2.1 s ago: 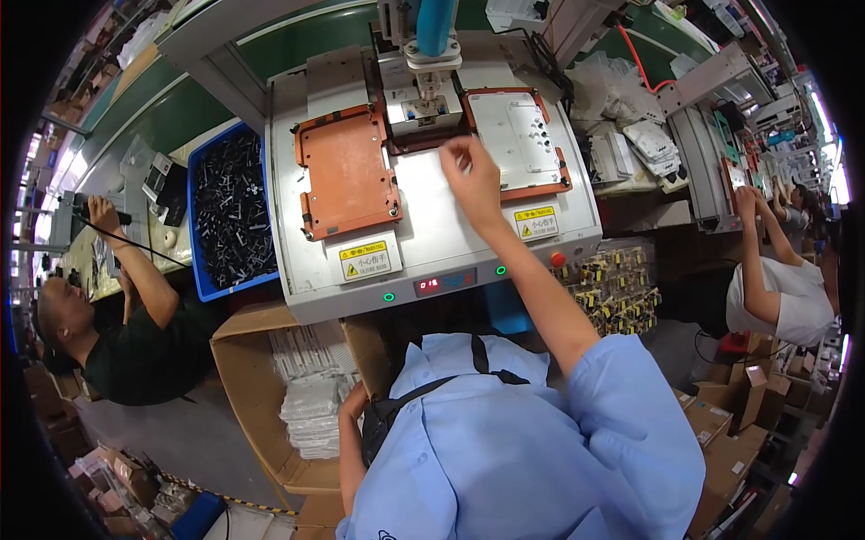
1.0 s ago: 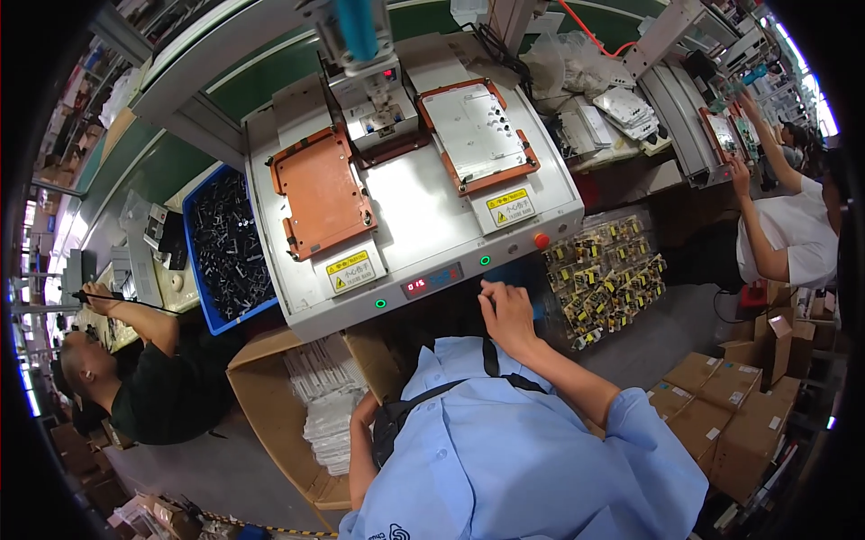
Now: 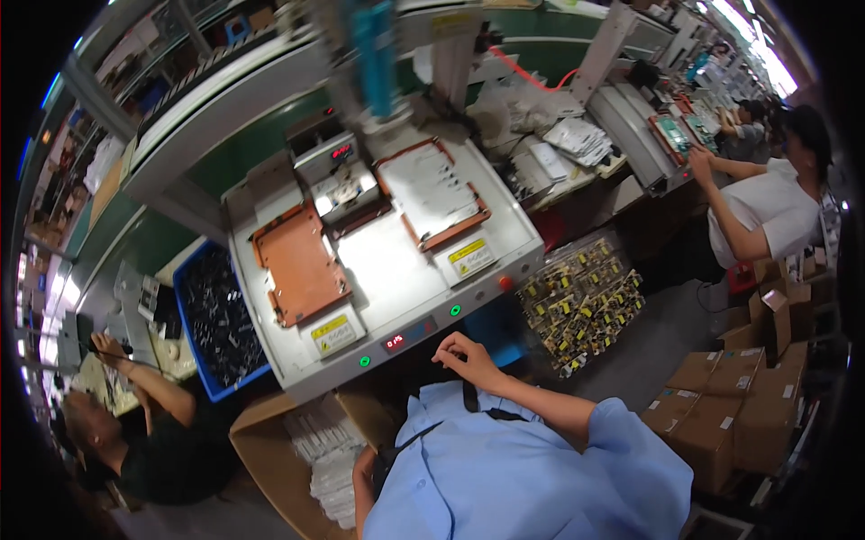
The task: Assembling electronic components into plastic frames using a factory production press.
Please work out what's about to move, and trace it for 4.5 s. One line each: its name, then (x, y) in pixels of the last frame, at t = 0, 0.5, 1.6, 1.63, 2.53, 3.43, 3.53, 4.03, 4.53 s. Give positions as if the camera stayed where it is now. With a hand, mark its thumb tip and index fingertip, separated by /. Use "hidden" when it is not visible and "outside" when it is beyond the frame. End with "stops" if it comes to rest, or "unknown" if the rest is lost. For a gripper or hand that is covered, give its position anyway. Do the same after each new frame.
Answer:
white ribbed plastic frame: hidden hidden hidden hidden (361, 398) (346, 403) (348, 402) (334, 433) (238, 472)
left hand: (381, 439)/(387, 433) (385, 434)/(390, 433) (351, 435)/(357, 432) (353, 439)/(358, 436) (378, 428)/(378, 426) (364, 409)/(341, 418) (364, 411)/(341, 422) (340, 442)/(327, 440) (255, 471)/(244, 445)
right hand: (442, 352)/(444, 350) (532, 226)/(525, 234) (375, 410)/(370, 405) (376, 402)/(372, 397) (397, 286)/(390, 273) (455, 360)/(443, 357) (456, 359)/(444, 356) (426, 362)/(414, 359) outside

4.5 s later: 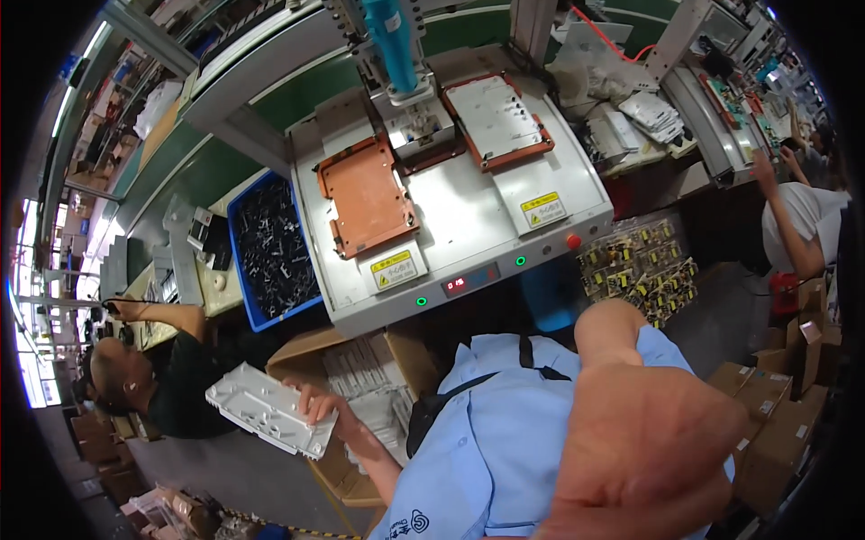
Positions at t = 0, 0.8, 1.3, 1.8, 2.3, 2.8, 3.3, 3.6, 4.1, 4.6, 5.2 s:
white ribbed plastic frame: (272, 410) (448, 312) (451, 312) (447, 314) (447, 302) (456, 277) (354, 336) (363, 353) (401, 353) (395, 339) (416, 330)
small black plastic insert: hidden hidden hidden hidden hidden hidden (591, 128) (512, 185) (411, 309) (407, 302) (422, 306)
left hand: (290, 410)/(283, 383) (381, 332)/(413, 311) (423, 314)/(414, 297) (418, 318)/(409, 308) (421, 308)/(414, 299) (432, 294)/(426, 283) (353, 308)/(380, 272) (346, 313)/(368, 277) (385, 315)/(395, 286) (362, 310)/(379, 277) (380, 308)/(389, 281)
right hand: (524, 523)/outside (467, 275)/(458, 266) (572, 180)/(564, 176) (617, 130)/(617, 130) (604, 125)/(603, 127) (578, 146)/(578, 143) (587, 129)/(592, 125) (519, 189)/(510, 189) (436, 318)/(418, 298) (564, 181)/(561, 154) (601, 170)/(614, 159)

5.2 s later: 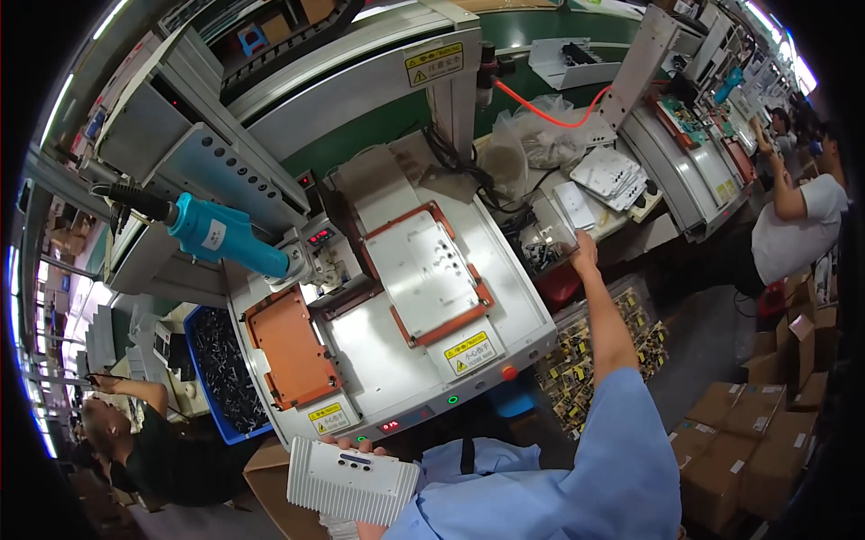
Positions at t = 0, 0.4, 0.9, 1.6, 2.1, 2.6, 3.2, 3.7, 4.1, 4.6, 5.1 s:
white ribbed plastic frame: (351, 482) (360, 476) (351, 470) (372, 490) (358, 497) (359, 502) (350, 468) (339, 482) (351, 482) (281, 405) (290, 334)
small black plastic insert: (355, 459) (366, 455) (371, 446) hidden hidden hidden hidden hidden hidden hidden hidden
small white cover plate: (574, 205) (577, 207) (526, 309) outside (342, 531) (342, 538) hidden hidden hidden hidden hidden
left hand: (317, 465)/(323, 437) (324, 459)/(337, 431) (330, 440)/(349, 421) (358, 456)/(375, 440) (347, 468)/(369, 440) (344, 476)/(364, 440) (301, 451)/(302, 432) (332, 480)/(305, 452) (357, 481)/(353, 471) (299, 396)/(266, 383) (310, 335)/(303, 317)
right hand: (561, 246)/(575, 230) (566, 235)/(571, 229) (583, 270)/(570, 245) (357, 494)/(341, 484) (387, 509)/(372, 474) (387, 507)/(370, 477) (368, 492)/(357, 458) (371, 474)/(340, 427) (371, 496)/(373, 469) (315, 397)/(319, 398) (312, 332)/(316, 333)

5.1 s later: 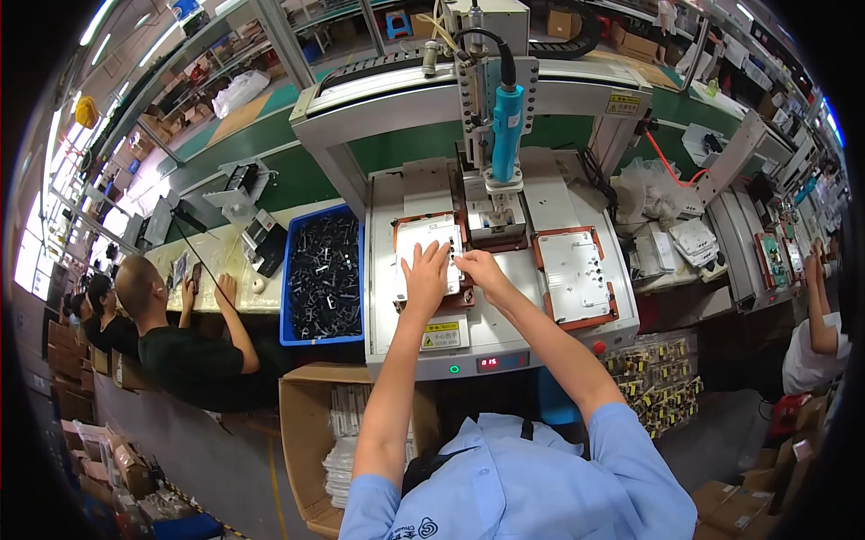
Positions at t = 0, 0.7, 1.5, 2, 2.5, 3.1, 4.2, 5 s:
left hand: (446, 261)/(447, 245) (449, 264)/(450, 248) (451, 271)/(453, 251) (455, 267)/(455, 246) (397, 309)/(386, 305) (401, 308)/(398, 300) stops
right hand: (452, 258)/(452, 263) (460, 255)/(468, 267) (454, 230)/(459, 218) (468, 244)/(465, 233) (466, 307)/(472, 292) (468, 301)/(465, 291) stops

